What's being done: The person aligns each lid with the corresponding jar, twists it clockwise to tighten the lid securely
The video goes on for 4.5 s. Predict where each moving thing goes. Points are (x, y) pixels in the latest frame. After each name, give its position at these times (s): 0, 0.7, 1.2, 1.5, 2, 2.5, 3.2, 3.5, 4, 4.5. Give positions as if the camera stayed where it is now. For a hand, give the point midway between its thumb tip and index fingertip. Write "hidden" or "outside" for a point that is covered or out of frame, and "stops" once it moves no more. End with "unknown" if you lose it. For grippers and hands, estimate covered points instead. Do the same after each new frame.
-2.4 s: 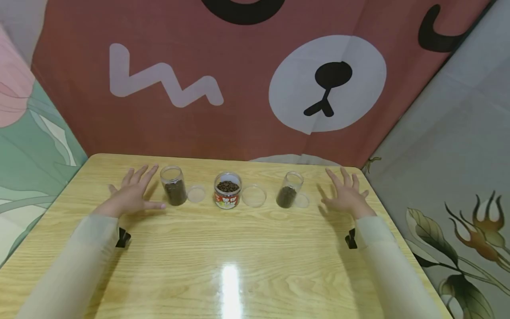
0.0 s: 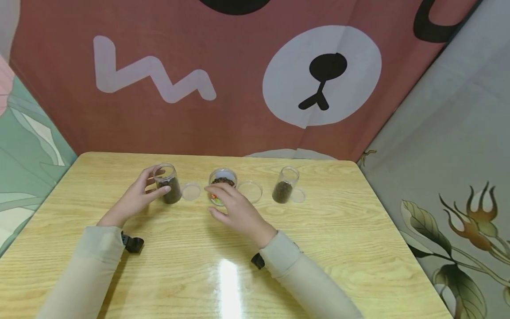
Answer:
left hand: (166, 175) (168, 176) (168, 177) (168, 177) (168, 177) (167, 177) (168, 178) (168, 179) (167, 182) (171, 187)
right hand: (208, 199) (194, 200) (190, 199) (189, 195) (186, 192) (185, 191) (187, 191) (186, 190) (186, 182) (185, 174)

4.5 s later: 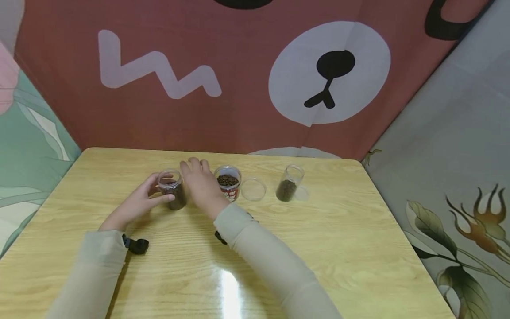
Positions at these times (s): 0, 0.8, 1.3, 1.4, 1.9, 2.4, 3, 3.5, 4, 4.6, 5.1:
tall clear jar of dark grains: (173, 191) (177, 198) stops
translucent round plastic lid: hidden (191, 165) (194, 168) (194, 167) (193, 170) (189, 175) (179, 180) (175, 186) stops
left hand: (175, 184) (178, 193) (177, 195) (178, 195) (179, 197) (178, 198) (172, 197) stops
right hand: (189, 171) (191, 162) (193, 165) (192, 165) (192, 168) (190, 178) (180, 186) (176, 191) (173, 194) stops

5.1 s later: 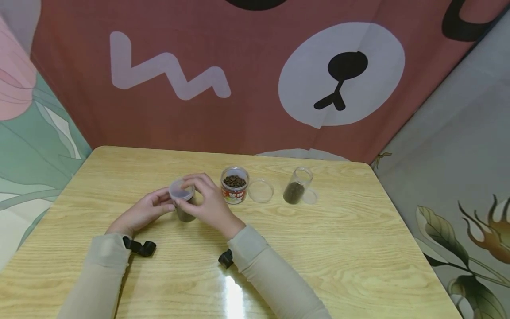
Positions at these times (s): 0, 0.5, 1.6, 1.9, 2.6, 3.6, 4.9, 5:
right hand: (180, 195) (187, 185) stops

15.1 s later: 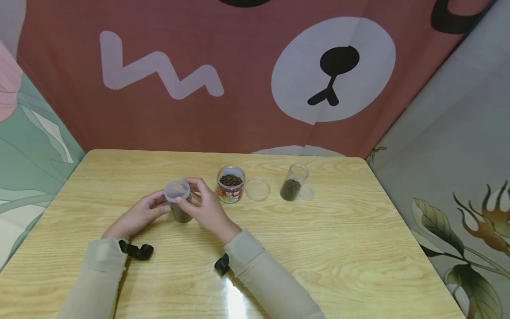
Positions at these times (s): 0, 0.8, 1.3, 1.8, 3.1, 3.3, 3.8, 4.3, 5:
tall clear jar of dark grains: (179, 203) (180, 201) (180, 197) (179, 190) (177, 183) stops
translucent round plastic lid: (177, 191) (177, 189) (177, 183) (175, 177) (174, 169) stops
left hand: (175, 197) (176, 199) (176, 195) (173, 189) (167, 182) (166, 180) (161, 173) (173, 174) (208, 180)
right hand: (181, 189) (187, 197) (187, 192) (186, 185) (185, 178) (187, 178) (198, 176) (227, 171) (249, 169)

